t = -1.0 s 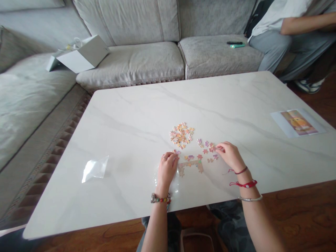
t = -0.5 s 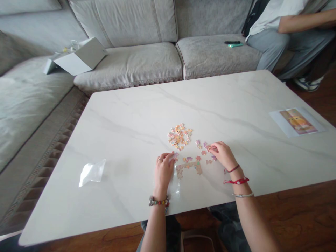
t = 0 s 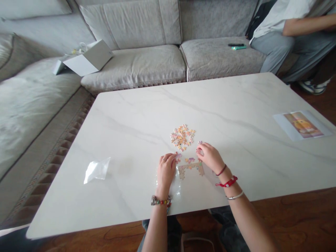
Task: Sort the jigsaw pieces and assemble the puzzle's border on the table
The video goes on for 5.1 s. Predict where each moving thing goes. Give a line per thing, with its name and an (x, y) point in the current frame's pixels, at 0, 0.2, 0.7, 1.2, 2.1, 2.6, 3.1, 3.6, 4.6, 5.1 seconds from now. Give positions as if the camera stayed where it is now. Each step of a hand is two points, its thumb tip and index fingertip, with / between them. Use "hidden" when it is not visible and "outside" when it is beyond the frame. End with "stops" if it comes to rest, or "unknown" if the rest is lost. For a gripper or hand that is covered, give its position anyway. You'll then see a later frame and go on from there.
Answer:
pink and orange jigsaw piece: hidden hidden hidden hidden hidden (200, 160) (195, 167) (200, 159) (218, 145) hidden
left hand: (174, 160)/(178, 156) (173, 160)/(178, 156) (173, 161)/(177, 157) (173, 161)/(177, 157) (172, 160)/(175, 157) (171, 161)/(174, 157) (173, 161)/(176, 157) (176, 162)/(179, 159) (175, 158)/(177, 154) (172, 137)/(174, 133)
right hand: (201, 153)/(199, 153) (200, 151)/(198, 152) (212, 150)/(212, 151) (216, 146)/(215, 146) (203, 152)/(202, 152) (200, 164)/(198, 162) (197, 169)/(195, 170) (202, 161)/(203, 157) (219, 146)/(217, 144) (212, 126)/(209, 128)

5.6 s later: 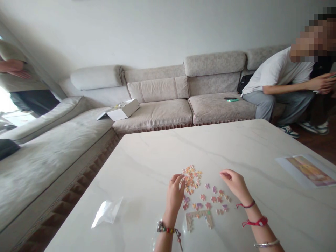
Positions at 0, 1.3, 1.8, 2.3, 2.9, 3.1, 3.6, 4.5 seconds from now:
puzzle reference picture sheet: (310, 170) (306, 169) (288, 161) (242, 147) (197, 149) (203, 148) (201, 151) (192, 152)
left hand: (184, 181)/(186, 178) (179, 184)/(181, 180) (179, 185)/(180, 181) (178, 186)/(180, 182) (183, 177)/(181, 170) (185, 172)/(184, 166) (189, 158)/(190, 156) (179, 162)/(180, 157)
right hand: (222, 175)/(220, 176) (276, 170)/(286, 171) (260, 163)/(268, 161) (240, 160)/(243, 155) (202, 163)/(200, 157) (200, 160)/(200, 157) (216, 156)/(215, 158) (206, 164)/(202, 160)

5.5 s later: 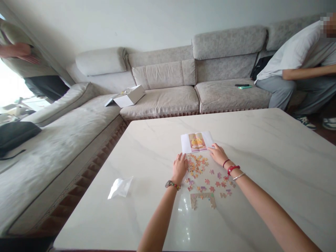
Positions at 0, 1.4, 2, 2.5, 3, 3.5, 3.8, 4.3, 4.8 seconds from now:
left hand: (186, 161)/(186, 155) (181, 183)/(184, 180) (182, 185)/(185, 182) (184, 178)/(185, 172) stops
right hand: (212, 152)/(208, 149) (226, 187)/(223, 186) (224, 188)/(220, 187) (220, 176)/(218, 175) (220, 173)/(216, 171) stops

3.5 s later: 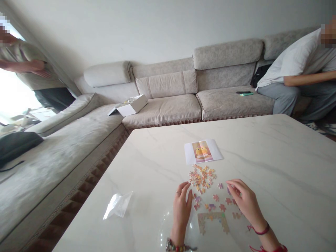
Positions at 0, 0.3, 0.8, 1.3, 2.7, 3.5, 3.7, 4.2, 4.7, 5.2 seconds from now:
peach jigsaw edge piece: hidden hidden hidden hidden hidden hidden (236, 214) (237, 214) (237, 215) (220, 225)
left hand: (190, 192)/(191, 185) (190, 192)/(191, 185) (189, 192)/(191, 185) (189, 191)/(191, 185) (193, 203)/(196, 199) unknown
right hand: (230, 188)/(227, 185) (230, 187)/(226, 185) (229, 187)/(225, 184) (228, 187)/(225, 185) (240, 212)/(238, 212) (238, 216)/(235, 211) (240, 216)/(238, 212) (242, 213)/(242, 217) (240, 218)/(239, 217) (220, 222)/(221, 222)

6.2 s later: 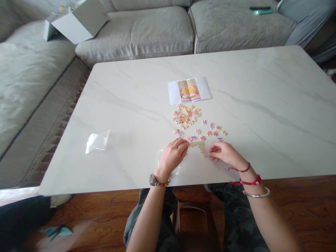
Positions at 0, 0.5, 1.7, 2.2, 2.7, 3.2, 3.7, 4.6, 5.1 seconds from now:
left hand: (187, 149)/(191, 146) (196, 153)/(199, 149) (200, 153)/(203, 151) (200, 153)/(204, 150) (201, 153)/(204, 151) (183, 138)/(186, 135) (169, 130)/(171, 128) (172, 132)/(175, 129) (175, 139)/(176, 138)
right hand: (209, 155)/(210, 155) (205, 156)/(208, 154) (207, 154)/(207, 154) (208, 154)/(207, 155) (215, 142)/(214, 143) (216, 134)/(218, 137) (220, 127)/(219, 123) (204, 138)/(202, 139) (217, 125)/(218, 126)

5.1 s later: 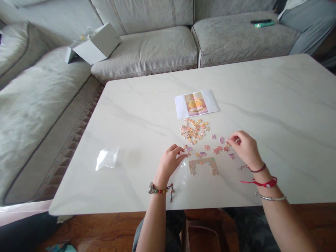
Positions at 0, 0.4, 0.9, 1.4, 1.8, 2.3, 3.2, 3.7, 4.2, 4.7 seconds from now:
coral pink jigsaw piece: (216, 150) (216, 150) (216, 150) (216, 150) (215, 161) (220, 176) (219, 157) (214, 152) stops
left hand: (185, 155)/(185, 154) (182, 151)/(183, 150) (183, 150)/(184, 149) (182, 149)/(183, 149) (181, 149)/(183, 149) (182, 151)/(184, 149) (181, 150)/(183, 148) (181, 150)/(184, 147) (183, 146)/(183, 145) (183, 146)/(183, 143)
right hand: (228, 141)/(229, 142) (229, 147)/(225, 149) (224, 151)/(221, 148) (216, 151)/(216, 153) (215, 162)/(215, 163) (220, 175)/(219, 175) (221, 157)/(218, 157) (217, 148)/(213, 151) (238, 144)/(234, 143) (223, 150)/(219, 148)

